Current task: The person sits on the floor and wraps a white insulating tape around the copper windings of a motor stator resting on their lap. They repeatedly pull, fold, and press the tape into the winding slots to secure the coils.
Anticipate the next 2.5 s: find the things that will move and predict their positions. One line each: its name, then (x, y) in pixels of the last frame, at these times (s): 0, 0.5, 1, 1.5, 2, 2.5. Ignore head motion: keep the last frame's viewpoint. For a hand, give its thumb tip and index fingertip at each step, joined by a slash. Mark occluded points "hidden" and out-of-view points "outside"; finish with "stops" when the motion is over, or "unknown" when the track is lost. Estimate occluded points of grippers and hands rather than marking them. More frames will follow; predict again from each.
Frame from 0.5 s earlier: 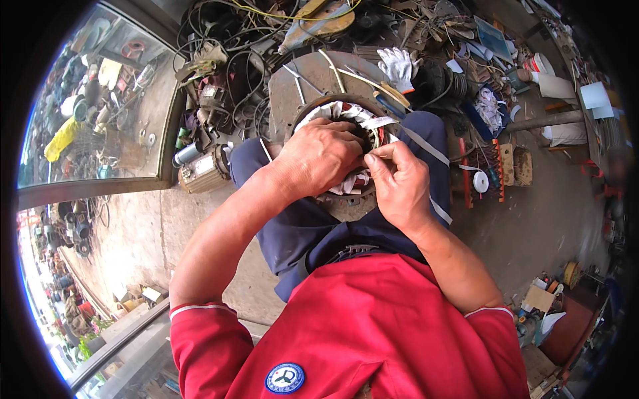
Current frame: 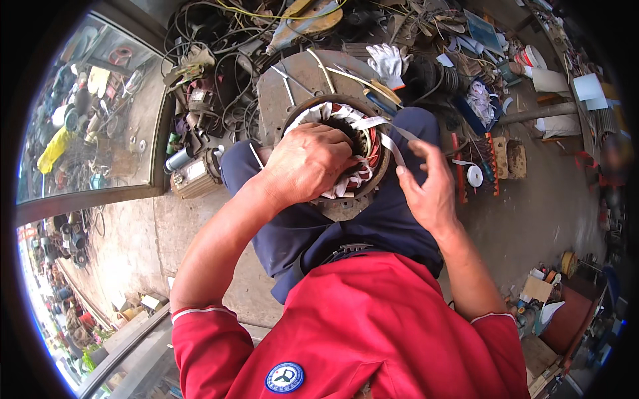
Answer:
white insulating tape strip: (389, 138) (403, 121) (373, 103) (395, 115) (397, 113) (400, 117)
left hand: (350, 164)/(344, 157) (352, 162)/(341, 158) (352, 161)/(343, 156) (345, 159)/(344, 151) (345, 159)/(338, 153) (339, 158)/(347, 145)
right hand: (403, 164)/(413, 148) (378, 81)/(369, 90) (385, 153)/(397, 129) (365, 165)/(377, 167) (368, 156)/(377, 159) (362, 177)/(377, 177)

